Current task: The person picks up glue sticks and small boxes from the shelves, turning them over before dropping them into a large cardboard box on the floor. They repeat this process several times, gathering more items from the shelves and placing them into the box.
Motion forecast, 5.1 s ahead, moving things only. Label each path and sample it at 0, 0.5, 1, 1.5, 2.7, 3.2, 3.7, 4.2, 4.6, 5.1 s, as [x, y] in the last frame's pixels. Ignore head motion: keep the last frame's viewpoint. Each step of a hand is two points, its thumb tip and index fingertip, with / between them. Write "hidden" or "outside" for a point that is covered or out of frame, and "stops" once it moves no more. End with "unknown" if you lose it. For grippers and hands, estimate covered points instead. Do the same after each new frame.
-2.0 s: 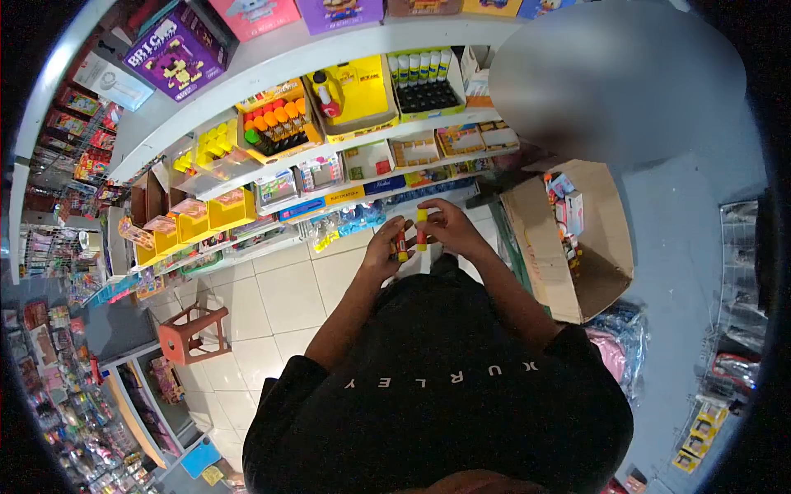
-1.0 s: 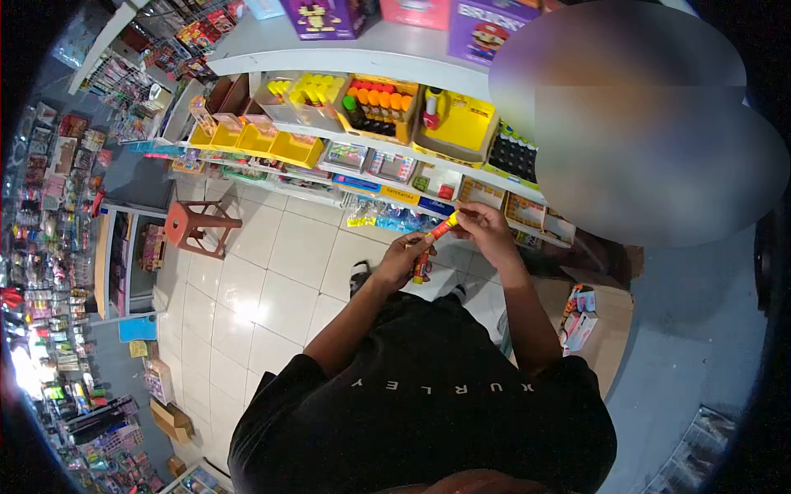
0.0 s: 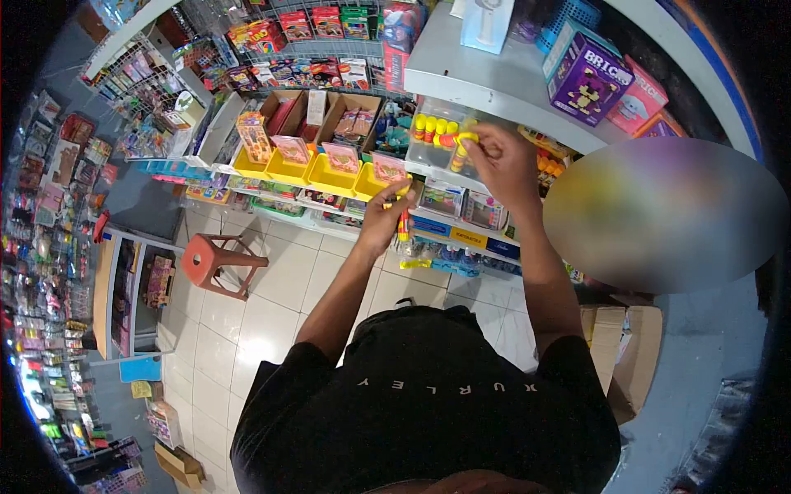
yellow and red glue stick: [404, 226] [396, 195] [400, 197] [399, 195] [419, 192] [443, 132] [433, 132] hidden hidden hidden
left hand: [411, 196]/[411, 183] [414, 170]/[400, 146] [418, 173]/[408, 151] [419, 172]/[409, 149] [415, 175]/[413, 168] [409, 162]/[398, 139] [416, 162]/[409, 145] [414, 162]/[408, 146] [413, 163]/[409, 146] [380, 157]/[389, 145]
right hand: [469, 145]/[474, 133] [422, 128]/[426, 122] [421, 127]/[422, 124] [425, 133]/[423, 127] [416, 207]/[420, 174] [436, 131]/[444, 123] [431, 133]/[433, 125] [431, 129]/[430, 120] [424, 118]/[427, 113] [427, 131]/[425, 126]

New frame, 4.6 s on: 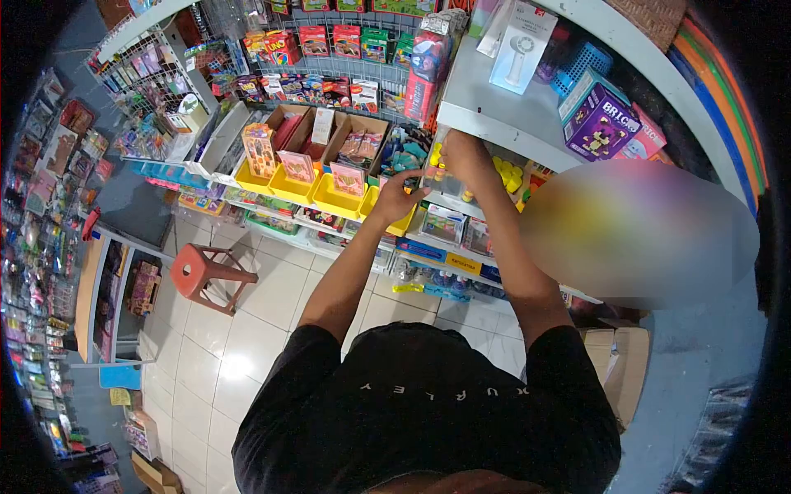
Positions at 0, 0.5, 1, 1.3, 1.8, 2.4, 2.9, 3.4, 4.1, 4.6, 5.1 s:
small yellow and black box: hidden [396, 205] [426, 217] [469, 275] [521, 344] hidden hidden hidden hidden hidden hidden
small yellow and black box: hidden hidden [409, 240] [453, 282] [474, 312] hidden hidden [586, 304] [601, 330] hidden hidden
left hand: [428, 190]/[425, 174] [401, 183]/[407, 171] [415, 230]/[419, 210] [459, 272]/[472, 266] [489, 306]/[492, 300] [523, 336]/[516, 322] [519, 339]/[512, 329] [590, 289]/[593, 292] [612, 312]/[601, 319] [554, 313]/[540, 317] [544, 320]/[532, 325]
right hand: [445, 149]/[448, 143] [451, 162]/[449, 157] [430, 234]/[437, 228] [467, 282]/[476, 276] [526, 343]/[526, 343] [600, 283]/[601, 282] [601, 276]/[607, 272] [605, 318]/[603, 312] [603, 334]/[608, 317] [607, 288]/[608, 286] [604, 286]/[607, 286]

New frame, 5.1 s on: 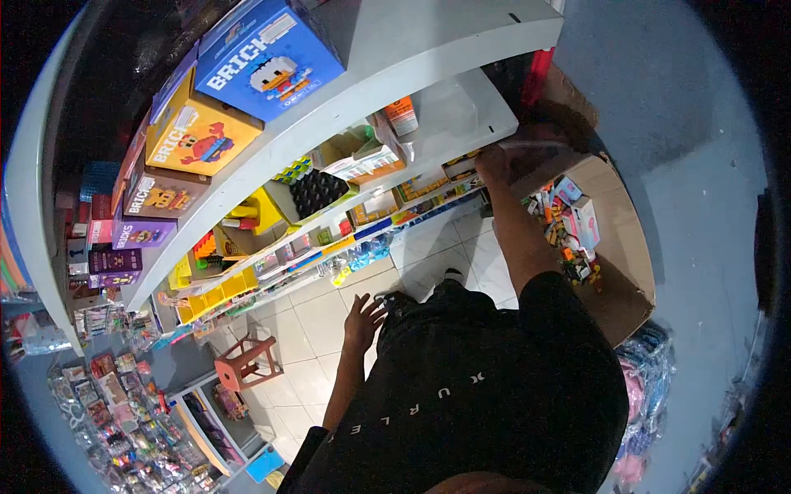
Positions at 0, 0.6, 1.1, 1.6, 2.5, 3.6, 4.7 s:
left hand: [356, 297]/[370, 294] [359, 306]/[372, 303] [362, 326]/[371, 317] [353, 315]/[364, 307] [413, 301]/[420, 294] [426, 343]/[424, 343] [427, 345]/[425, 348]
right hand: [476, 150]/[483, 144] [468, 153]/[472, 139] [440, 190]/[442, 188] [398, 308]/[401, 301] [487, 324]/[491, 317] [543, 213]/[547, 208] [527, 225]/[537, 211]

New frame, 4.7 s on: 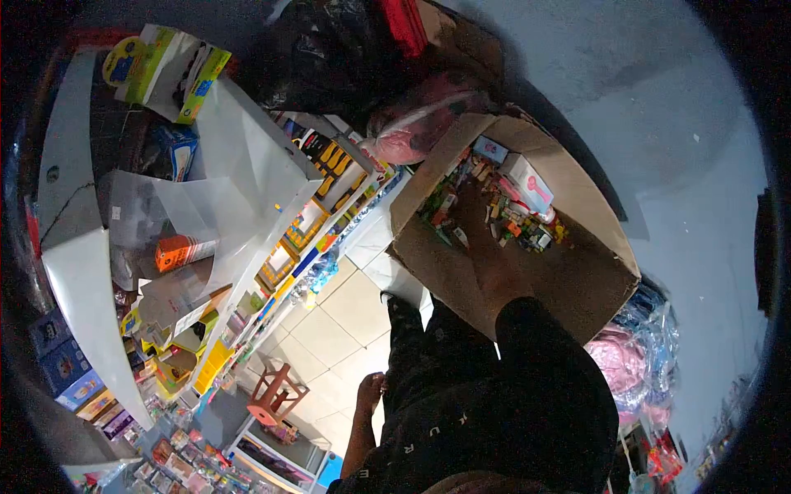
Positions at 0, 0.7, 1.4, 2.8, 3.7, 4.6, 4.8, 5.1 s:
small tan and white box: hidden hidden hidden [295, 372] [280, 259] hidden hidden hidden
small orange-yellow box: hidden hidden hidden [270, 395] [285, 407] [255, 402] [257, 396] [251, 407]
small orange-yellow box: hidden hidden hidden [279, 401] [293, 410] hidden hidden hidden
small orange-yellow box: hidden hidden hidden [274, 399] [290, 412] hidden hidden hidden
small red box: hidden hidden hidden [269, 399] [286, 415] [260, 399] [260, 395] [260, 390]
small red box: hidden hidden [334, 403] [269, 401] [285, 418] [262, 402] [261, 398] [261, 393]
left hand: [380, 375]/[383, 375] [372, 359]/[378, 358] [314, 379]/[335, 389] [257, 390]/[261, 394] [276, 409]/[276, 410] [249, 394]/[248, 393] [247, 390]/[247, 389] [250, 384]/[249, 385]
right hand: [457, 204]/[464, 185] [478, 234]/[483, 224] [339, 412]/[326, 400] [282, 377]/[295, 373] [277, 263]/[280, 257] [261, 415]/[251, 410] [263, 406]/[255, 402] [256, 409]/[250, 407]

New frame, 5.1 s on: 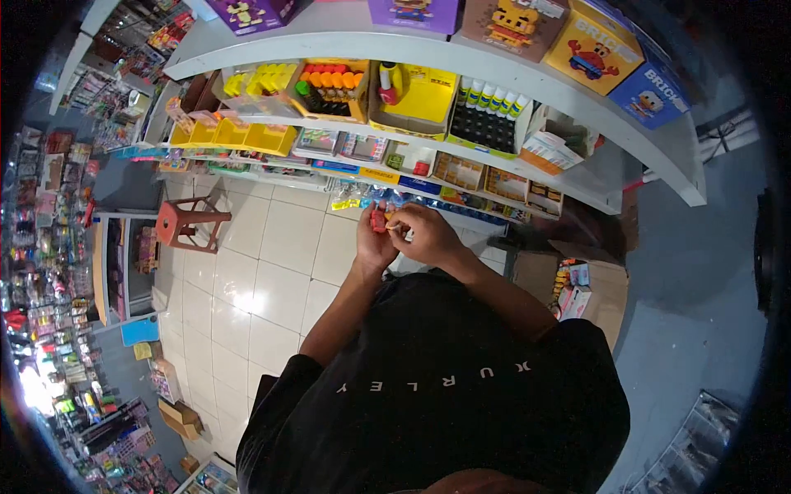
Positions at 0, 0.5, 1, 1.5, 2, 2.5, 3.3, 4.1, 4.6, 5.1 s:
small orange-yellow box: [393, 224] [461, 170] hidden hidden hidden hidden hidden hidden hidden hidden
small orange-yellow box: hidden [375, 244] [368, 246] [388, 210] [402, 218] [462, 172] hidden hidden hidden hidden
small orange-yellow box: hidden [366, 236] [360, 239] [382, 206] [381, 204] [367, 229] [354, 248] [399, 207] [399, 216] hidden
small red box: [381, 220] [356, 241] [352, 244] [376, 213] [373, 211] [362, 236] [351, 257] [391, 214] [387, 227] [333, 251]
small red box: [376, 222] [351, 244] [347, 247] [371, 217] [368, 215] [356, 240] [346, 261] [384, 218] [380, 231] [329, 255]
left hand: [371, 203]/[384, 204] [346, 225]/[355, 227] [341, 229]/[350, 229] [361, 195]/[373, 196] [357, 193]/[365, 195] [345, 221]/[354, 224] [331, 243]/[340, 244] [374, 196]/[389, 192] [374, 210]/[384, 208] [322, 239]/[328, 243]
right hand: [396, 231]/[397, 223] [459, 163]/[464, 159] [451, 158]/[457, 150] [394, 225]/[401, 214] [409, 221]/[409, 213] [456, 173]/[460, 169] [450, 152]/[462, 146] [409, 212]/[411, 200] [407, 222]/[413, 219] [403, 144]/[411, 132]

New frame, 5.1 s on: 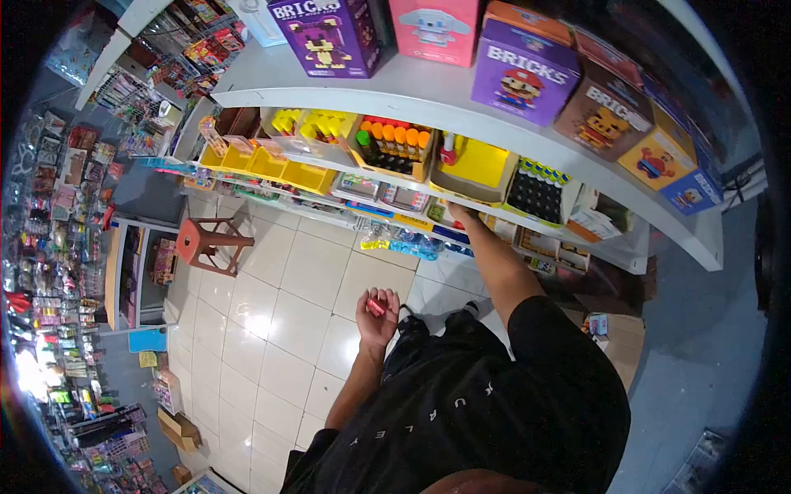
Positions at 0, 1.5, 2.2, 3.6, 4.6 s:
small red box: [378, 305] [392, 275] [461, 219] hidden hidden
small red box: [373, 309] [386, 282] [365, 284] [409, 242] [461, 217]
left hand: [367, 292]/[374, 297] [386, 262]/[402, 258] [364, 269]/[374, 263] [388, 227]/[424, 222] [353, 281]/[377, 280]
right hand: [444, 195]/[451, 183] [397, 286]/[399, 272] [462, 202]/[468, 188] [414, 251]/[413, 236] [464, 193]/[471, 182]

